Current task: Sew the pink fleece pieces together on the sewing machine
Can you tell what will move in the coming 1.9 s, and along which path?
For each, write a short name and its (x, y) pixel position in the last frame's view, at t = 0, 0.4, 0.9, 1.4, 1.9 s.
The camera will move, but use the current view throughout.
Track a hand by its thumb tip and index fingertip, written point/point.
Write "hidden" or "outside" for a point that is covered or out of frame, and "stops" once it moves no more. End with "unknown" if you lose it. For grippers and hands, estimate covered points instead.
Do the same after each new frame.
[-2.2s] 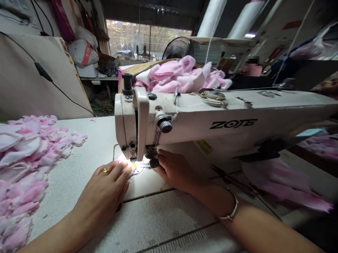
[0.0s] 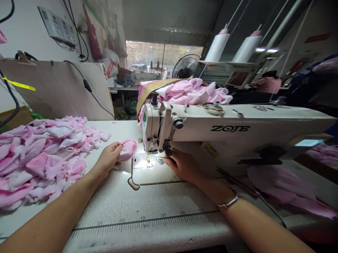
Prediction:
small pink fleece piece: (127, 150) (127, 151) (127, 151) (129, 154) (131, 120)
left hand: (126, 145)/(126, 150) (126, 146)/(125, 151) (125, 146)/(125, 150) (126, 148)/(124, 152) (127, 127)/(125, 127)

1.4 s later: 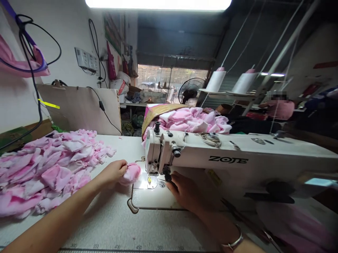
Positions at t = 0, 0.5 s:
small pink fleece piece: (131, 173) (136, 138)
left hand: (129, 166)/(127, 170) (132, 144)/(130, 144)

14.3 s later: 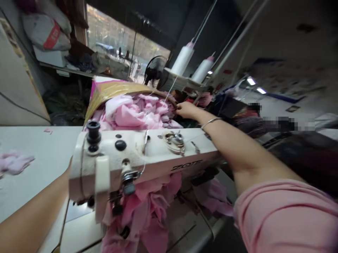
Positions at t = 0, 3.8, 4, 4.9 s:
small pink fleece piece: hidden hidden (85, 184) (78, 190)
bunch of pink fleece pieces: (144, 211) (148, 206) (152, 205) (160, 242)
right hand: (172, 112)/(175, 111) (141, 240)/(125, 224) (149, 226)/(132, 209) (158, 247)/(133, 227)

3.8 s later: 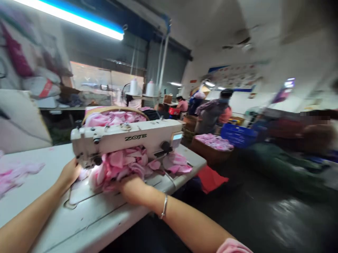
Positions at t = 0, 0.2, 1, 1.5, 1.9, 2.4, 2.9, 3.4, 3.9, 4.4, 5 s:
small pink fleece piece: hidden (82, 172) (78, 174) (78, 171) (74, 172) (74, 175) (73, 176) (73, 176) (73, 176) (76, 182) (77, 189)
bunch of pink fleece pieces: (120, 167) (122, 165) (120, 168) (120, 168) (123, 167) (126, 167) (129, 166) stops
metal tweezers: hidden hidden (122, 197) hidden hidden hidden (92, 184) (58, 206) (74, 193) (75, 180) (77, 180)
right hand: (122, 191)/(111, 186) (126, 183)/(115, 178) (131, 191)/(114, 182) (102, 190)/(90, 183) unknown

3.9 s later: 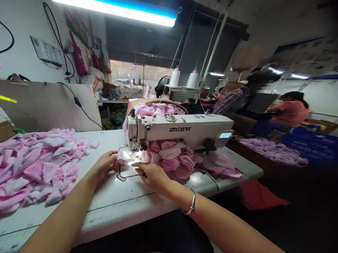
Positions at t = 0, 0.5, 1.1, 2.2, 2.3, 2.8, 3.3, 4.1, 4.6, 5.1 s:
small pink fleece piece: (124, 156) (126, 161) (127, 167) (123, 166) (123, 167) (124, 168) (122, 171) (125, 171) (124, 167) (125, 167)
metal tweezers: (138, 167) (133, 158) (135, 159) (126, 174) (126, 174) (126, 176) (127, 177) (127, 177) hidden hidden
left hand: (121, 157)/(122, 153) (128, 157)/(129, 155) (132, 163)/(133, 161) (125, 160)/(124, 162) (125, 161)/(124, 163) (124, 164)/(123, 165) (126, 163)/(125, 166) (127, 161)/(128, 158) (95, 157)/(94, 159) (32, 170)/(35, 169)
right hand: (140, 172)/(132, 164) (133, 163)/(132, 161) (133, 161)/(132, 161) (131, 171)/(124, 171) (131, 172)/(124, 172) (132, 175)/(126, 177) (131, 178)/(123, 175) (137, 179)/(124, 175) (137, 177)/(128, 174) (138, 177)/(129, 175)

